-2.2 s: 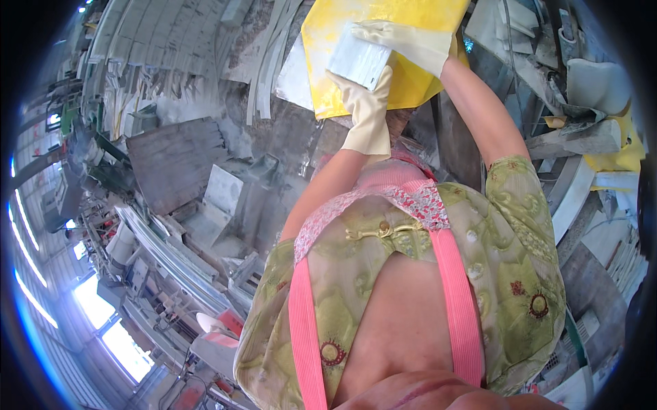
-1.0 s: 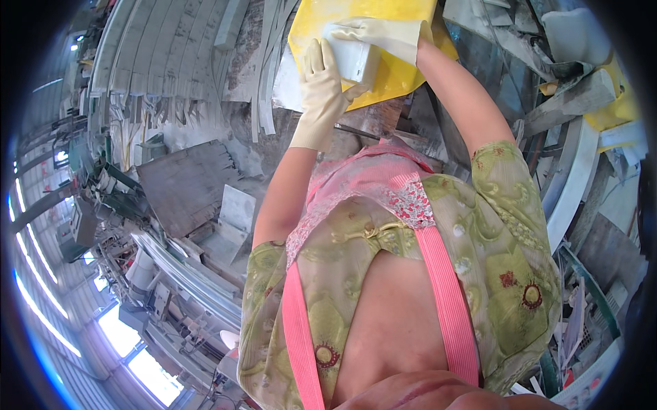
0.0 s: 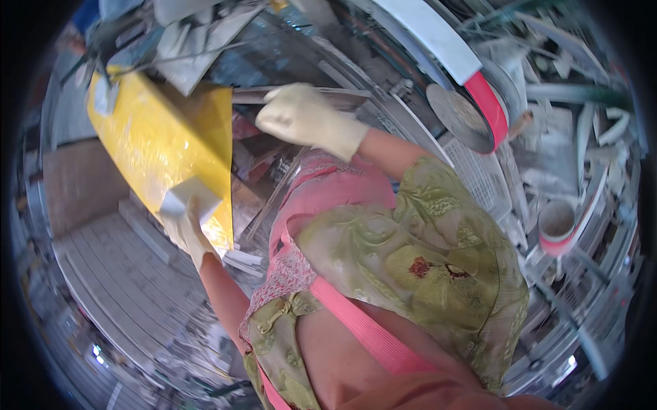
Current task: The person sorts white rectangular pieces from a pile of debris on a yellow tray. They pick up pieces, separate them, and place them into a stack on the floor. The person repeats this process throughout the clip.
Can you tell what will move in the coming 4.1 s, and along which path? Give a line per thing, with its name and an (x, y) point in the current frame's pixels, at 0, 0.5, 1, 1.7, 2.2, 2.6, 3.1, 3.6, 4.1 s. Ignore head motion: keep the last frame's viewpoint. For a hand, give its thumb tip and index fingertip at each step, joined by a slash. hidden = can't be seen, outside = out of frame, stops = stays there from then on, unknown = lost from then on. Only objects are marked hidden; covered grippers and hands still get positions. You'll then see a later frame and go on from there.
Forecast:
thin stack of white square tiles: hidden (451, 56) (431, 43) (406, 12) (403, 3) outside (281, 19) (175, 128) (167, 137)
right hand: (275, 124)/(278, 121) (450, 75)/(454, 45) (443, 60)/(433, 28) (417, 15)/outside (419, 12)/outside (424, 9)/outside (288, 15)/(287, 5) (176, 138)/(169, 120) (171, 151)/(159, 113)

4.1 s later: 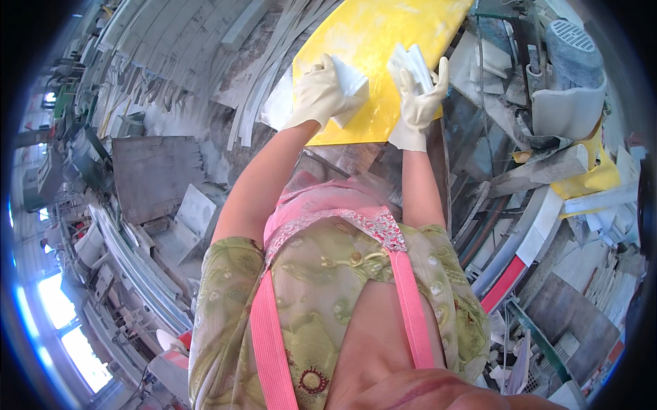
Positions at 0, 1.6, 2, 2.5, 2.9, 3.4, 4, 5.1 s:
thick stack of white square tiles: (347, 87) (165, 106) (186, 81) (226, 63) (228, 59) (226, 54) hidden (222, 53)
thin stack of white square tiles: (413, 69) (269, 47) (261, 67) (247, 103) (237, 99) (235, 99) (223, 75) (222, 61)
left hand: (358, 103)/(318, 55) (165, 105)/(167, 103) (188, 89)/(181, 73) (224, 62)/(236, 54) (225, 59)/(235, 50) (225, 52)/(232, 44) (222, 62)/(224, 46) (214, 75)/(217, 79)
right hand: (400, 73)/(438, 60) (284, 50)/(295, 46) (275, 63)/(286, 65) (249, 100)/(260, 105) (240, 96)/(249, 101) (238, 96)/(248, 101) (231, 72)/(236, 78) (231, 67)/(235, 60)

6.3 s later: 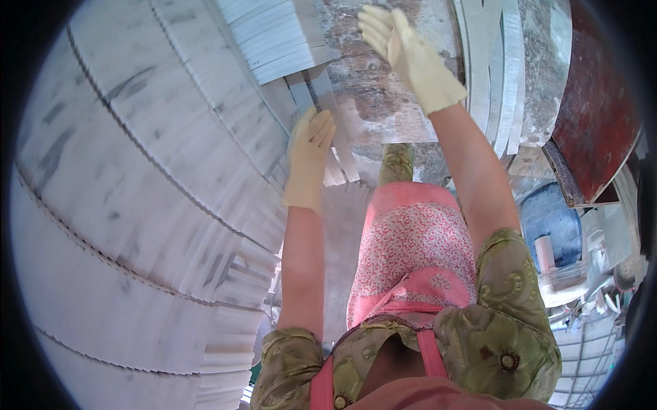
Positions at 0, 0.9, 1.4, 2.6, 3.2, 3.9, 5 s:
left hand: (304, 118)/(316, 110) (292, 91)/(312, 85) (273, 73)/(302, 72) (291, 76)/(307, 73) (273, 98)/(285, 75) (278, 97)/(315, 89) (561, 340)/(564, 320)
right hand: (399, 16)/(367, 12) (288, 30)/outside (361, 38)/(351, 54) (353, 40)/(349, 24) (338, 62)/(348, 25) (375, 73)/(372, 42) (579, 324)/(568, 322)

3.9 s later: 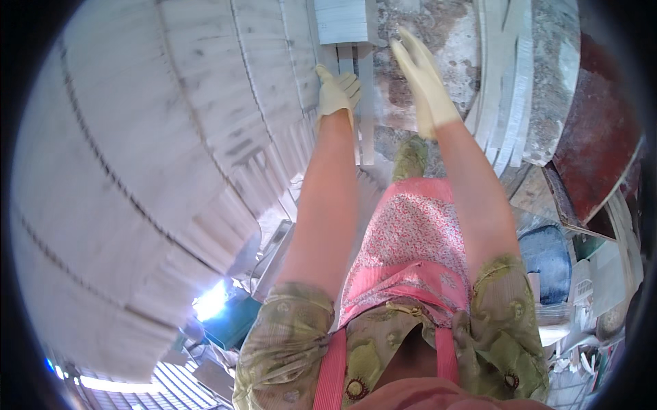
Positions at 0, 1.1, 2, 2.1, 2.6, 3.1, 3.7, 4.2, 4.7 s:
left hand: (319, 66)/(349, 73) (548, 344)/(551, 325) unknown
right hand: (401, 55)/(404, 37) (562, 346)/(551, 343) (600, 344)/(597, 333) (603, 335)/(600, 325) unknown

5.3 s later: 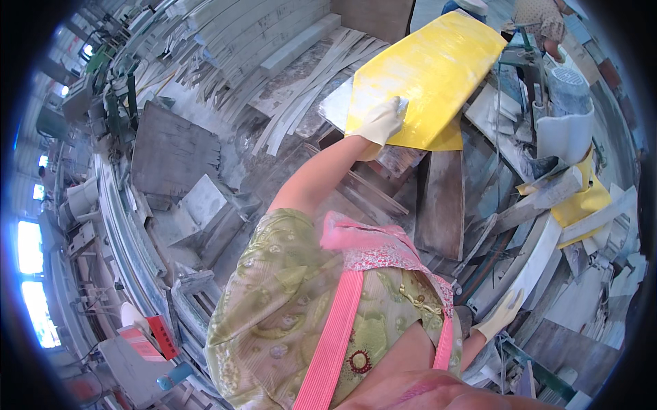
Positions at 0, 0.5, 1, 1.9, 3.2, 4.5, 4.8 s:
small bunch of white square tiles: (397, 109) (398, 109) (400, 109) (378, 109) (407, 115) (400, 115) (392, 112)
small bunch of white square tiles: hidden hidden hidden (504, 308) (509, 215) (409, 117) (390, 126)
left hand: (398, 114)/(397, 100) (403, 110)/(392, 112) (406, 110)/(394, 113) (382, 105)/(377, 96) (410, 121)/(404, 120) (414, 125)/(398, 106) (396, 120)/(384, 98)
right hand: (513, 292)/(521, 289) (499, 292)/(515, 291) (498, 293)/(512, 293) (488, 313)/(511, 302) (514, 216)/(514, 209) (520, 302)/(526, 297) (516, 309)/(522, 307)

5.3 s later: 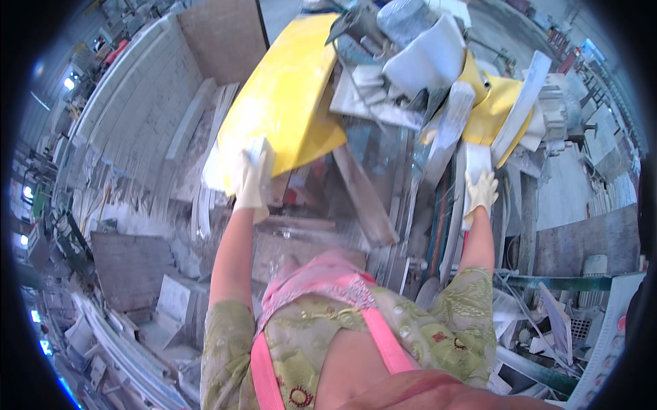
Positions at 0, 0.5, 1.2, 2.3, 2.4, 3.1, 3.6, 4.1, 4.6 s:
small bunch of white square tiles: (254, 160) (256, 156) (261, 149) (262, 144) (262, 144) (259, 148) (256, 151) (252, 159) (257, 157)
small bunch of white square tiles: (266, 161) (266, 158) (269, 145) (269, 142) (269, 140) (266, 147) (264, 157) (261, 158) (265, 154)
small bunch of white square tiles: (478, 180) (477, 199) (476, 249) (478, 210) (479, 212) (282, 148) (269, 166) (271, 158) (274, 151)
left hand: (266, 153)/(242, 150) (262, 155)/(241, 150) (272, 141)/(258, 150) (272, 141)/(258, 151) (272, 140)/(257, 152) (261, 154)/(260, 146) (265, 155)/(252, 149) (262, 164)/(251, 151) (268, 157)/(246, 148)
right hand: (466, 175)/(486, 169) (465, 194)/(482, 184) (461, 280)/(475, 247) (473, 218)/(482, 201) (473, 215)/(482, 200) (267, 148)/(273, 141) (413, 152)/(414, 150) (460, 146)/(481, 145) (468, 167)/(487, 169)

